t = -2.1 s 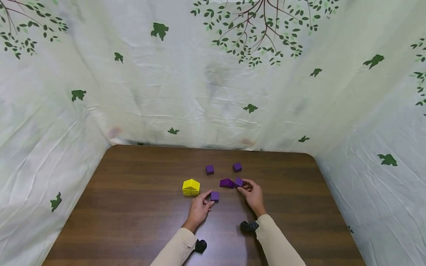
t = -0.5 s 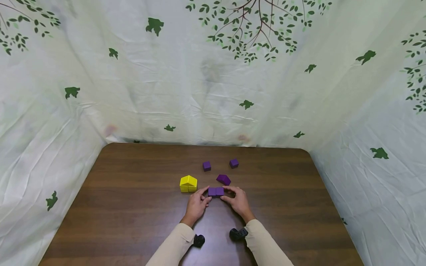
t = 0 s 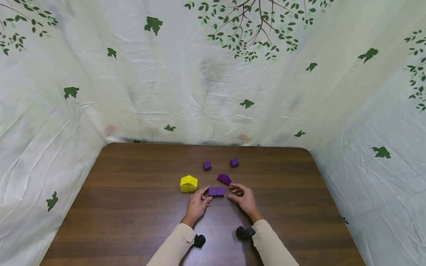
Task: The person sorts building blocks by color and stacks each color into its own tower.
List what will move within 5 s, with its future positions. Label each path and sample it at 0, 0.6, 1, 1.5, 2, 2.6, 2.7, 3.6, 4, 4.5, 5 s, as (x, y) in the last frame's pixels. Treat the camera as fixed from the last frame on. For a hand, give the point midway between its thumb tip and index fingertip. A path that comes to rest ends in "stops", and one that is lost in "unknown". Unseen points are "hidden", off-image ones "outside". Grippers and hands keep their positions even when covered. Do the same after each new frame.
purple cube: (234, 163) (234, 163) (234, 162) (235, 164) (237, 173) (235, 183) (235, 185) (221, 189) (217, 188) (213, 189) (213, 189)
right hand: (223, 189) (232, 165) (229, 163) (229, 165) (232, 174) (230, 184) (229, 185) (217, 188) (213, 187) (209, 189) (209, 189)

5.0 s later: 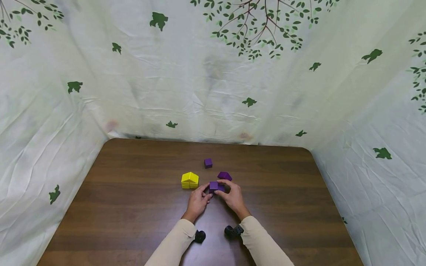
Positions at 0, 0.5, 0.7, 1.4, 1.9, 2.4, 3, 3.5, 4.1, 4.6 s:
purple cube: (208, 163) (208, 163) (208, 163) (208, 163) (207, 163) (210, 163) (216, 168) (222, 174) (224, 181) (225, 185)
right hand: (210, 186) (219, 182) (218, 171) (204, 163) (202, 163) (205, 164) (211, 168) (217, 174) (220, 181) (220, 185)

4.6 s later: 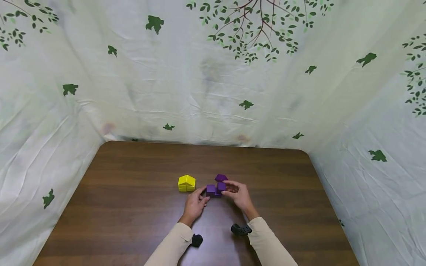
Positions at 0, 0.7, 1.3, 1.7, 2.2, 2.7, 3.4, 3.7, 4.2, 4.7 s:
purple triangular block: (221, 178) (221, 178) (221, 178) (221, 178) (222, 179) (222, 179) (224, 176) (221, 180) (215, 186) (213, 186)
right hand: (217, 187) (215, 189) (215, 189) (220, 182) (217, 180) (217, 181) (221, 178) (218, 181) (212, 185) (210, 186)

